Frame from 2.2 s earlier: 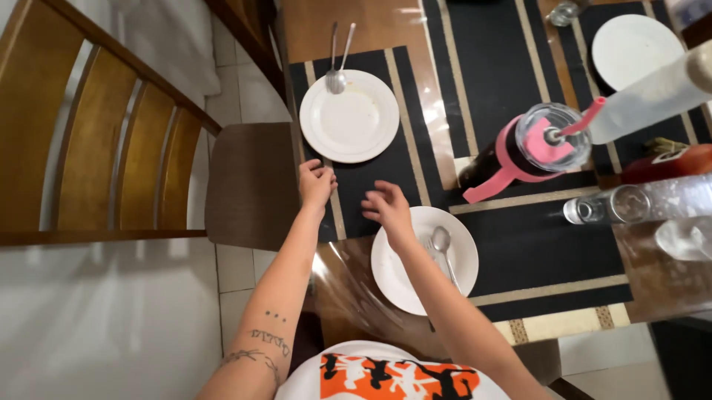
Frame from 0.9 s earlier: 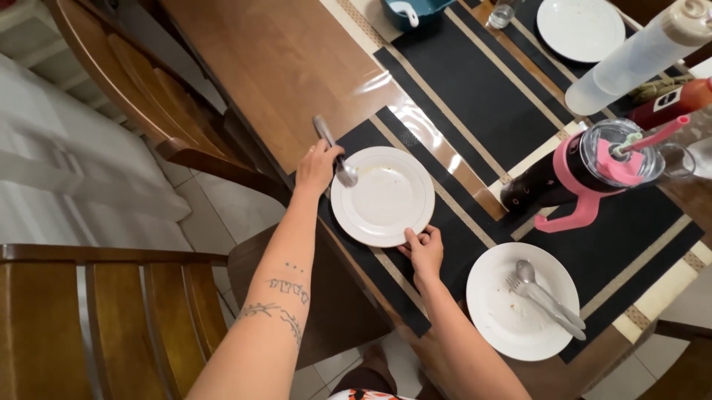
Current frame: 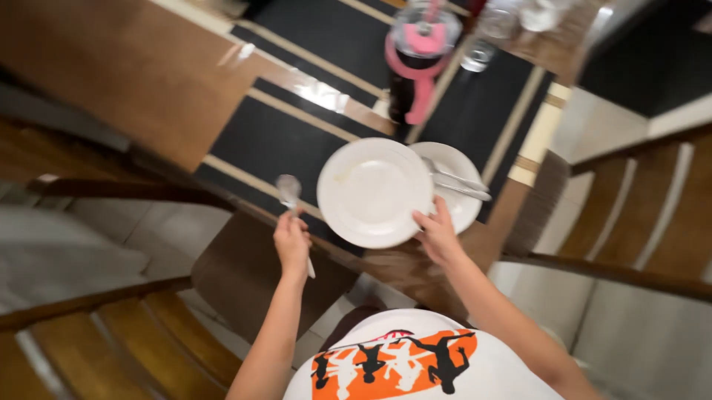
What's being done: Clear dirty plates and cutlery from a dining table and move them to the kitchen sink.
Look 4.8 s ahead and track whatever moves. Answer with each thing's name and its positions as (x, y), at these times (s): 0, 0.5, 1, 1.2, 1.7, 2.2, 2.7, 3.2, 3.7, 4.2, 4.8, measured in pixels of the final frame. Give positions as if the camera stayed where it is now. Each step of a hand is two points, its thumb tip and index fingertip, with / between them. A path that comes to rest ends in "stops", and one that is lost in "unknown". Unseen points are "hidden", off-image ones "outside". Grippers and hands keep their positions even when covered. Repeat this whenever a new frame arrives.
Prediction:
white plate with thin rim lines: (375, 192) (527, 219) (554, 204) (550, 203) (548, 208) (584, 228) (664, 282) outside outside outside outside
white plate with rice crumbs: (445, 187) (445, 187) (445, 187) (445, 187) (430, 195) (444, 200) (508, 214) (645, 128) outside outside outside
steel spoon and fork pair: (295, 213) (426, 197) (442, 198) (448, 199) (447, 200) (460, 196) (525, 202) (660, 136) outside outside outside
steel spoon and fork pair: (454, 181) (454, 181) (454, 181) (454, 181) (454, 181) (464, 186) (513, 201) (647, 114) outside outside outside
left hand: (296, 221)/(302, 210) (427, 207)/(419, 190) (461, 208)/(439, 188) (467, 207)/(442, 188) (422, 230)/(406, 228) (440, 238)/(420, 223) (487, 254)/(475, 232) (626, 172)/(615, 152) outside (560, 2)/(542, 4) (502, 16)/(485, 19)
right hand: (414, 212)/(423, 194) (557, 251)/(567, 238) (590, 226)/(592, 212) (588, 223)/(589, 210) (586, 227)/(586, 210) (624, 258)/(622, 243) (710, 327)/(707, 308) outside outside outside outside

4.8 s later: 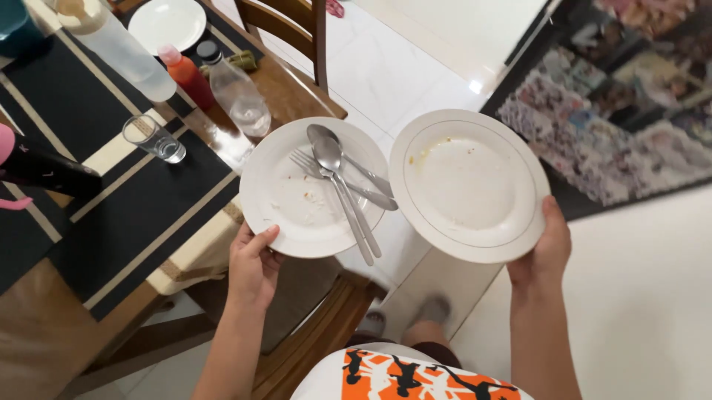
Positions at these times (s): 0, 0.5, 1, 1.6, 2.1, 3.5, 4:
white plate with thin rim lines: (469, 186) (504, 123) outside (516, 9) outside outside outside
white plate with rice crumbs: (314, 187) (304, 146) outside (330, 24) outside outside outside
steel spoon and fork pair: (345, 194) (336, 151) outside (361, 16) outside outside outside
steel spoon and fork pair: (355, 178) (345, 123) outside outside outside outside outside
left hand: (272, 226)/(272, 209) (254, 194)/(256, 175) (267, 44)/(261, 34) (299, 65)/(295, 54) (305, 19)/(294, 13) outside outside
right hand: (550, 199)/(528, 183) (633, 133)/(599, 117) outside outside outside outside outside

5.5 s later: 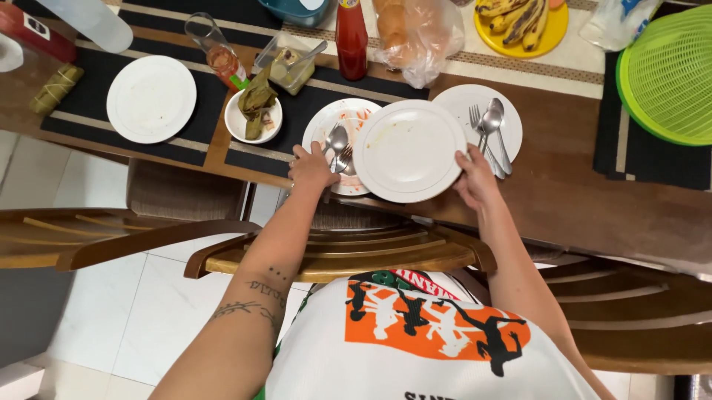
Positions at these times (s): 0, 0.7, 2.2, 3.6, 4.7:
white plate with thin rim lines: (409, 151) (384, 151) (349, 158) stops
plain white plate: (151, 99) (151, 99) (151, 99) (151, 99) (125, 90)
steel spoon and fork pair: (497, 142) (497, 142) (510, 129) hidden hidden
bunch of steel spoons and forks: (337, 150) (314, 137) (447, 148) (468, 150) (468, 150)
left hand: (338, 179)/(312, 149) (307, 162)/(301, 151) (453, 156)/(439, 153) (248, 133)/(252, 132) (108, 128)/(98, 121)
right hand: (458, 150)/(456, 140) (430, 151)/(426, 142) (500, 156)/(516, 145) (304, 129)/(299, 121) (160, 106)/(178, 95)

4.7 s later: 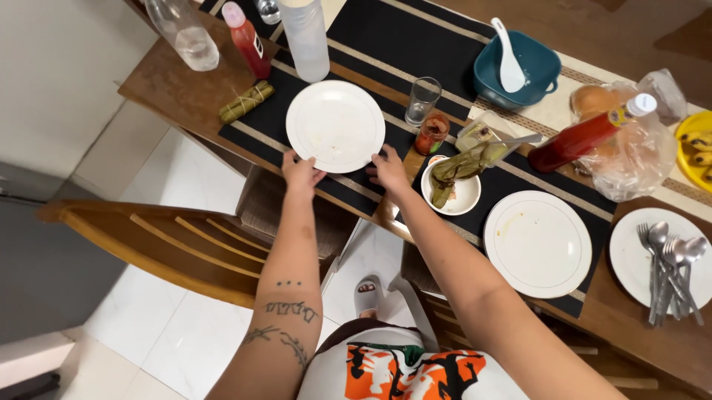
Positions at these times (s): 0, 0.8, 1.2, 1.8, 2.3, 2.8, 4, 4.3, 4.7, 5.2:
white plate with rice crumbs: (661, 259) (661, 259) (661, 259) (661, 259) (661, 259) (654, 258) (661, 266) (573, 254) (517, 258) (513, 244)
plain white plate: (335, 126) (530, 221) (533, 249) (537, 257) (540, 249) stops
bunch of steel spoons and forks: (665, 272) (665, 272) (665, 272) (665, 272) (665, 272) (673, 278) (682, 292) (598, 276) (535, 278) (525, 262)
left hand: (312, 159)/(300, 148) (486, 222)/(485, 206) (495, 244)/(490, 221) (500, 248)/(497, 231) (575, 264)/(578, 236) (647, 283)/(628, 254) (637, 283)/(628, 256) (548, 277)/(535, 248) (488, 284)/(472, 256) (472, 257)/(465, 234)
right hand: (374, 154)/(384, 144) (602, 250)/(597, 244) (590, 285)/(589, 283) (598, 289)/(597, 283) (642, 292)/(644, 283) outside outside (647, 302)/(644, 288) (580, 296)/(586, 287) (575, 281)/(580, 286)

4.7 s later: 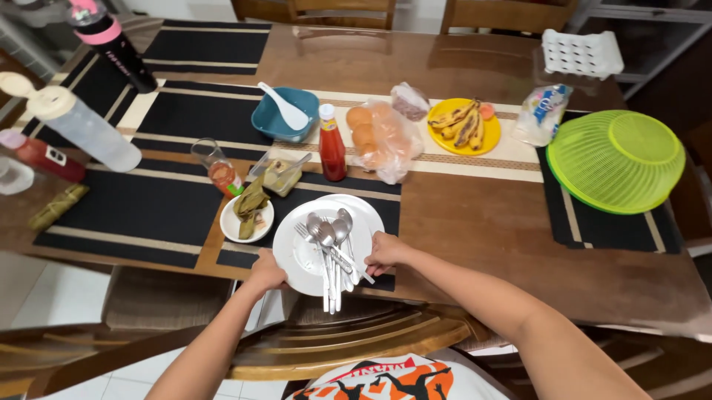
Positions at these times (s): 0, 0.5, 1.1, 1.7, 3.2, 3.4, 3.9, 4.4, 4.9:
white plate with rice crumbs: (323, 248) (327, 239) (343, 231) (338, 216) outside outside outside hidden hidden
bunch of steel spoons and forks: (332, 258) (333, 249) (349, 244) (346, 231) outside outside outside outside hidden
left hand: (289, 277)/(274, 258) (286, 261)/(275, 243) (301, 222)/(300, 229) (289, 207)/(290, 218) outside outside outside unknown
right hand: (365, 258)/(373, 250) (368, 249)/(376, 252) (382, 203)/(387, 216) (382, 192)/(382, 198) outside outside outside unknown

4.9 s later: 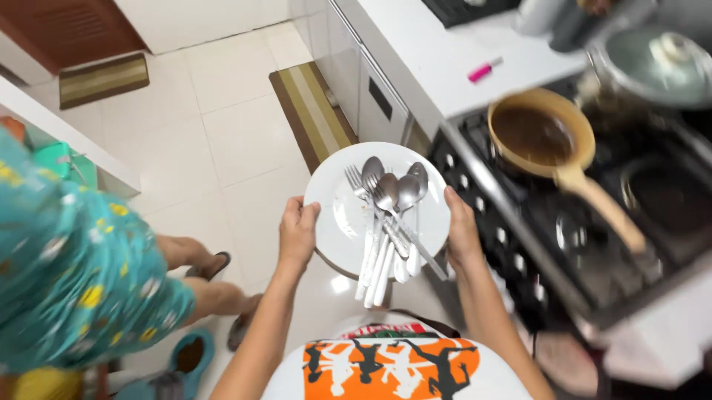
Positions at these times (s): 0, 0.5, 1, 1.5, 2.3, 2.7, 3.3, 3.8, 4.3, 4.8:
white plate with rice crumbs: (377, 209) (314, 46) outside outside outside outside outside outside stops
bunch of steel spoons and forks: (386, 228) (325, 56) outside outside outside outside outside outside stops
left hand: (314, 203)/(312, 202) (267, 65)/(268, 72) outside outside outside outside outside outside stops
right hand: (450, 191)/(430, 190) (365, 37)/(353, 52) outside outside outside outside outside outside stops

